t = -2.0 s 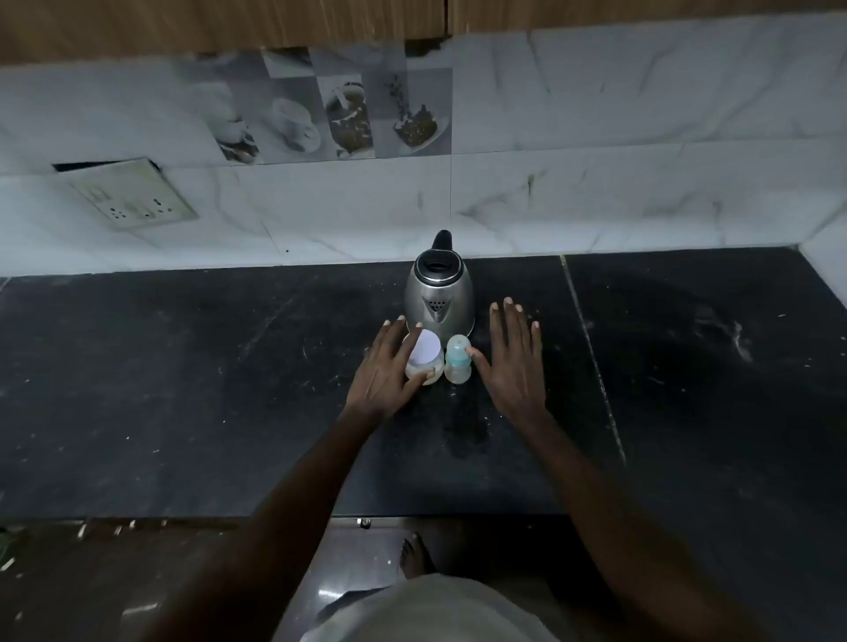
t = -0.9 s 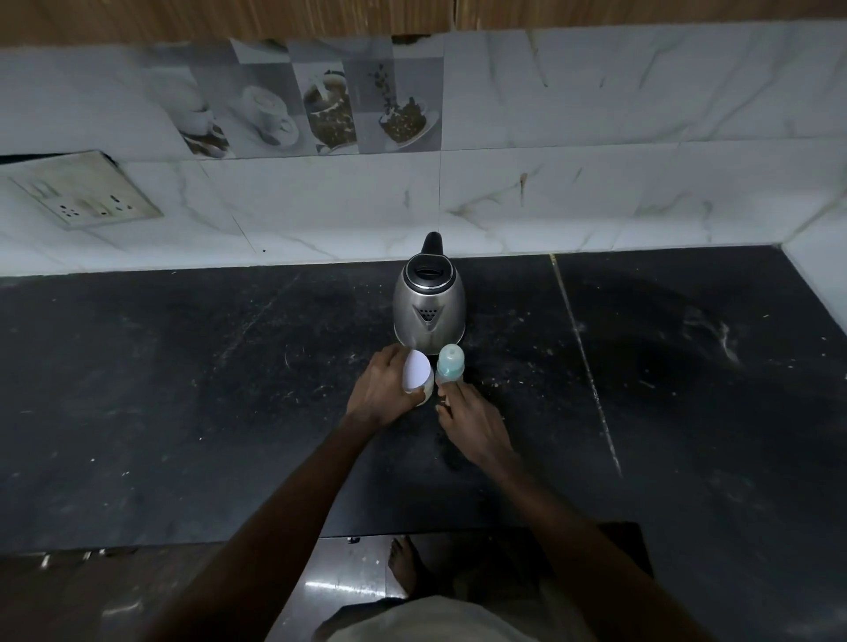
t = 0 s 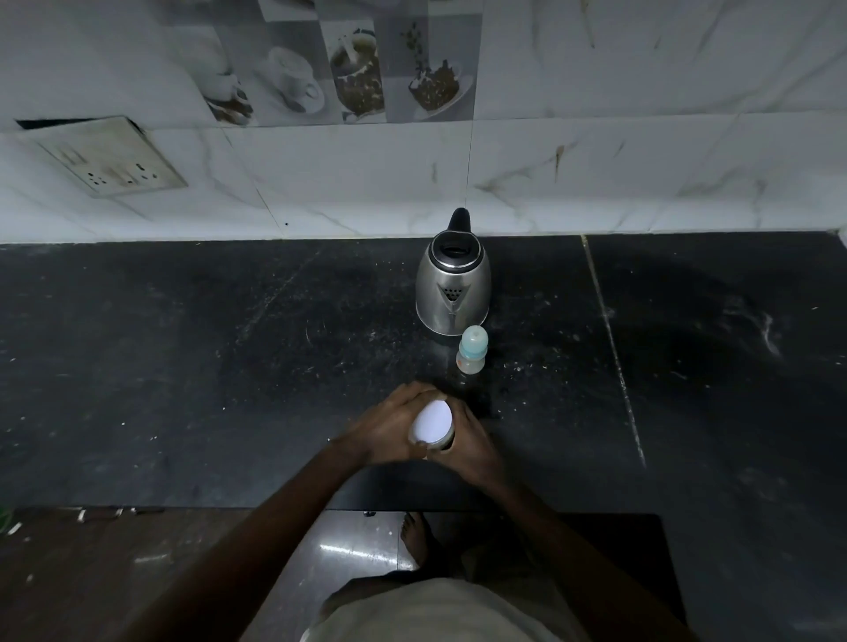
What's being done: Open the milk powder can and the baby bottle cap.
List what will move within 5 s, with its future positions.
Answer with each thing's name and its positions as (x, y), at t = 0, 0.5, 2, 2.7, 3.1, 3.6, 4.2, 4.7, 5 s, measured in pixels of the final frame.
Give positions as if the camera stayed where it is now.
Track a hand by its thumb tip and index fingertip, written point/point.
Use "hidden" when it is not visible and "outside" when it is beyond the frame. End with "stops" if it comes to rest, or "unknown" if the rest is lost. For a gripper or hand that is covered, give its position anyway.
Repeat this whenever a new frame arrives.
lavender jar lid: (431, 421) (434, 422) (406, 409) (384, 426) stops
clear baby bottle: (471, 360) (471, 360) (471, 360) (471, 360) (471, 360) (470, 361) (497, 432) stops
clear bottle cap: (475, 336) (475, 336) (475, 336) (475, 336) (475, 336) (475, 336) (501, 414) stops
blue bottle ring with nipple: (474, 347) (474, 347) (474, 347) (474, 347) (474, 347) (473, 346) (499, 423) stops
left hand: (430, 449)/(436, 393) (428, 444)/(443, 397) (419, 392)/(406, 393) (397, 451)/(373, 431) (393, 444)/(370, 412) (391, 421)/(391, 380) (494, 441)/(493, 392) (500, 432)/(502, 416) (490, 432)/(497, 408)
right hand: (417, 449)/(435, 399) (419, 456)/(442, 405) (411, 453)/(443, 405) (411, 453)/(443, 406) (435, 459)/(465, 401) (460, 364)/(494, 315) (486, 425)/(502, 408) (492, 434)/(502, 403) (508, 437)/(494, 396)

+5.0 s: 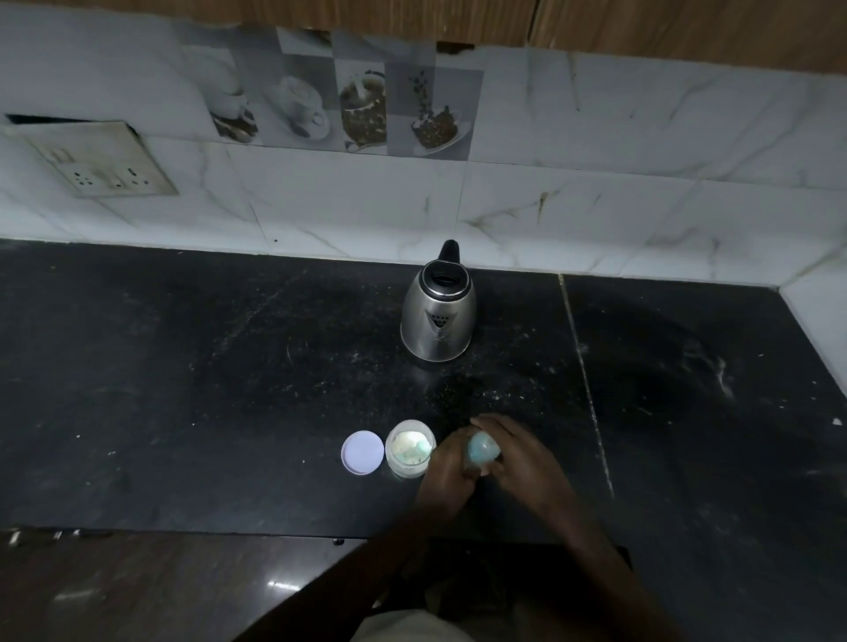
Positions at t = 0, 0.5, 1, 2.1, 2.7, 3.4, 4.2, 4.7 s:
clear bottle cap: (484, 446) (486, 445) (485, 445) (503, 434) (526, 452) (510, 452) stops
blue bottle ring with nipple: (480, 453) (480, 451) (479, 452) (481, 450) (483, 449) (483, 449) (484, 436) (555, 419)
left hand: (470, 458)/(478, 435) (488, 468)/(481, 433) (493, 454)/(486, 433) (495, 464)/(497, 438) (495, 464)/(491, 435) (497, 465)/(502, 440) (490, 456)/(496, 452) (501, 468)/(500, 455)
right hand: (488, 464)/(476, 422) (491, 466)/(478, 432) (481, 465)/(480, 435) (509, 443)/(493, 420) (519, 469)/(538, 442) (510, 469)/(538, 420) (489, 448)/(478, 427) (544, 427)/(561, 411)

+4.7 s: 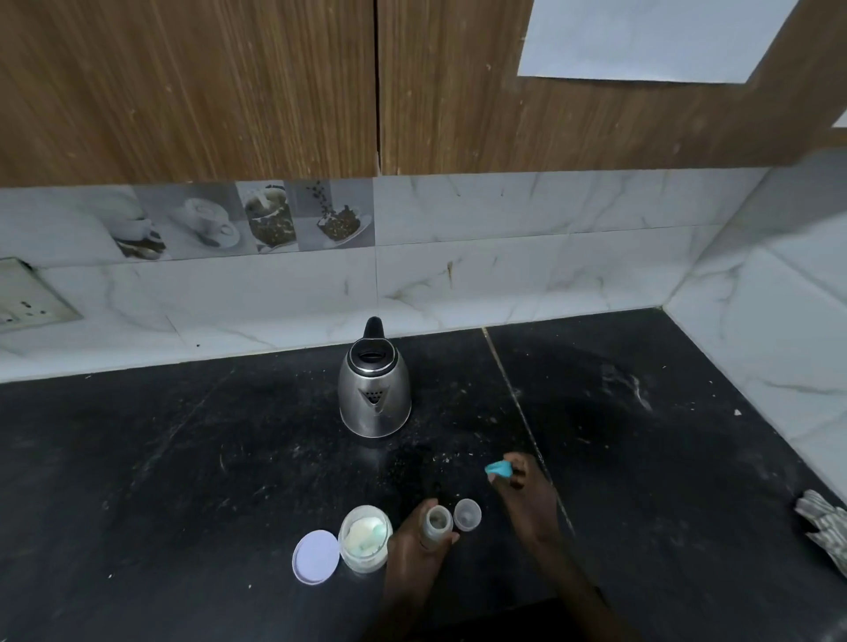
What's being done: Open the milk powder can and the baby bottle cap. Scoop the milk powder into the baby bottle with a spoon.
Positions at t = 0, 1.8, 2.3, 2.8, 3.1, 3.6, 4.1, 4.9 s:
clear milk powder jar: (365, 539) (365, 539) (364, 532) (376, 531) (369, 532) (371, 532) (375, 532) (381, 531)
blue bottle ring with nipple: (499, 470) (499, 513) stops
left hand: (457, 535)/(453, 522) (371, 574)/(374, 499) (365, 553)/(363, 500) (364, 559)/(371, 505) (369, 561)/(368, 502) (376, 563)/(366, 498) (369, 560)/(369, 496) (381, 559)/(379, 493)
right hand: (492, 480)/(503, 460) (447, 495)/(426, 471) (368, 532)/(363, 521) (362, 537)/(359, 514) (376, 556)/(364, 533) (393, 535)/(386, 532) (389, 569)/(379, 542) (402, 551)/(393, 545)

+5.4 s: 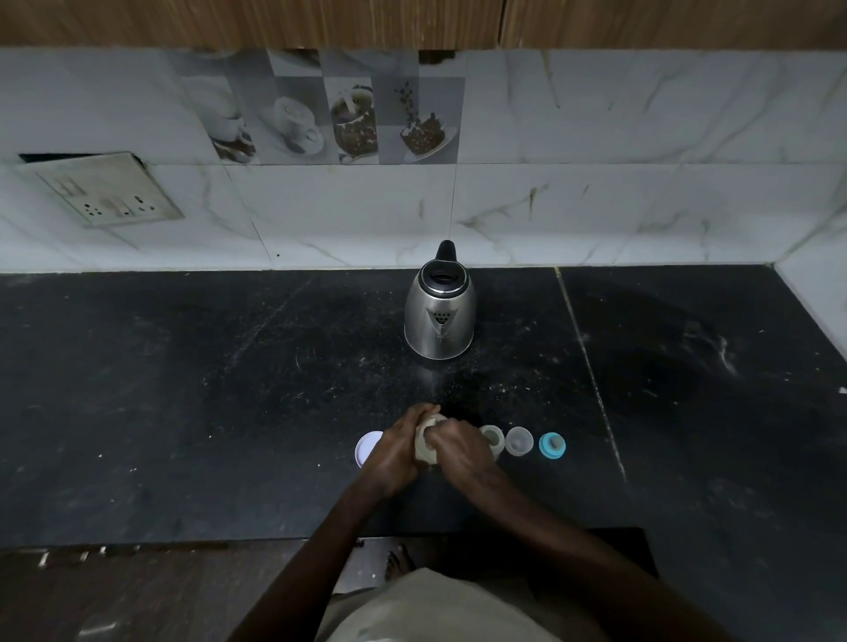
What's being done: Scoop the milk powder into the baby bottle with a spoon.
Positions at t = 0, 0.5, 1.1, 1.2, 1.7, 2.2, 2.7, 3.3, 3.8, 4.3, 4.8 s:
small pale green scoop: hidden hidden (436, 437) (437, 431) (442, 436) (448, 441) (453, 446) (447, 443) (448, 446) stops
right hand: (439, 447)/(435, 438) (437, 446)/(431, 441) (453, 454)/(445, 442) (453, 437)/(446, 430) (455, 493)/(447, 475) (446, 449)/(440, 454) (469, 448)/(464, 444) (469, 447)/(462, 455) (470, 457)/(464, 462) (472, 455)/(465, 451) (471, 451)/(467, 447)

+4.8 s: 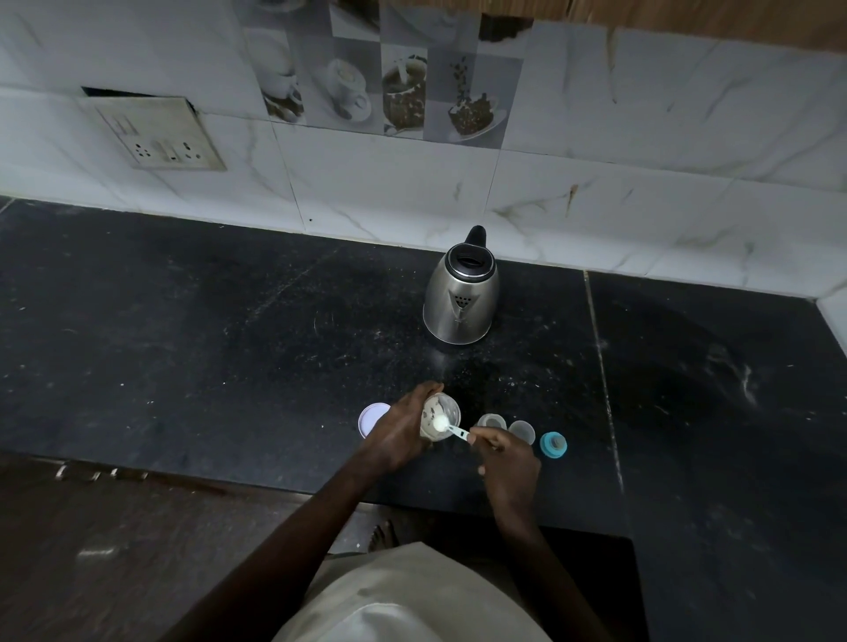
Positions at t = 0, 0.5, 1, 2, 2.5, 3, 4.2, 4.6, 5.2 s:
clear milk powder jar: (439, 417) (423, 410) stops
small pale green scoop: (455, 430) (512, 424) (508, 434) (506, 437) (504, 436) (507, 435) (500, 428) (509, 426) (462, 394)
left hand: (429, 447)/(434, 386) (426, 435)/(410, 374) (487, 460)/(490, 387) (490, 445)/(484, 382) (488, 445)/(485, 386) (488, 445)/(486, 387) (486, 445)/(486, 392) (484, 447)/(486, 385) (406, 418)/(400, 354)
right hand: (472, 435)/(469, 430) (530, 434)/(528, 427) (526, 453)/(519, 447) (522, 466)/(518, 447) (524, 465)/(520, 449) (531, 460)/(520, 449) (508, 417)/(499, 406) (515, 431)/(512, 414) (481, 400)/(480, 390)

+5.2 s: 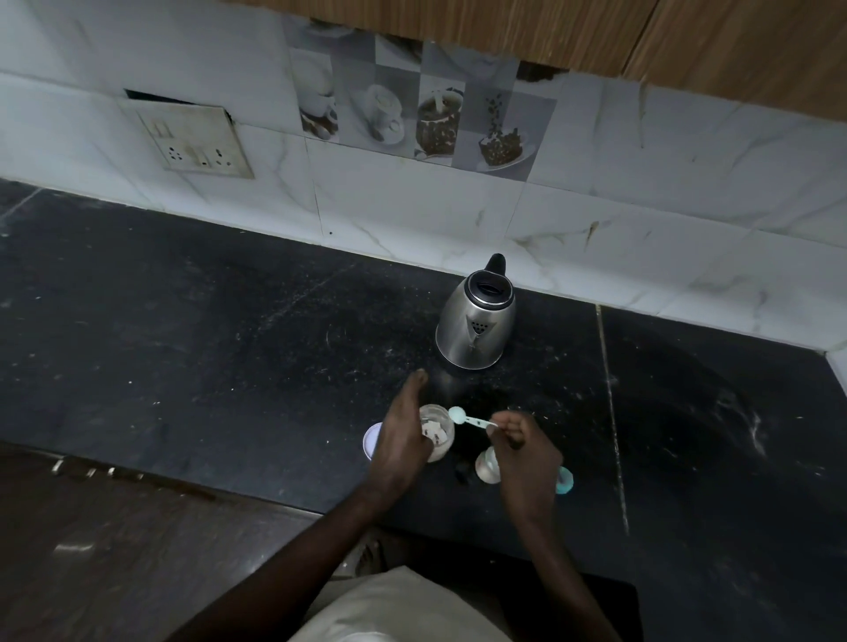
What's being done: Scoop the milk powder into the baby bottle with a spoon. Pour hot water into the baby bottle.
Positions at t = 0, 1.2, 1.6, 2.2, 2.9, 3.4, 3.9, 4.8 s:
small pale green scoop: (472, 421) (429, 433) (429, 433) (429, 433) (429, 433) (429, 433) (429, 433) hidden
steel electric kettle: (476, 319) (476, 319) (476, 319) (476, 319) (475, 325) (479, 340) (504, 350) (511, 375)
left hand: (416, 441)/(415, 376) (391, 459)/(382, 417) (400, 462)/(379, 415) (475, 319)/(457, 320) (509, 286)/(486, 285) (500, 322)/(480, 298) (522, 365)/(508, 313) (527, 424)/(509, 358)
right hand: (494, 429)/(495, 420) (468, 433)/(462, 431) (464, 456)/(460, 449) (562, 437)/(554, 424) (534, 331)/(526, 329) (485, 279)/(479, 295) (516, 310)/(511, 312) (528, 371)/(528, 356)

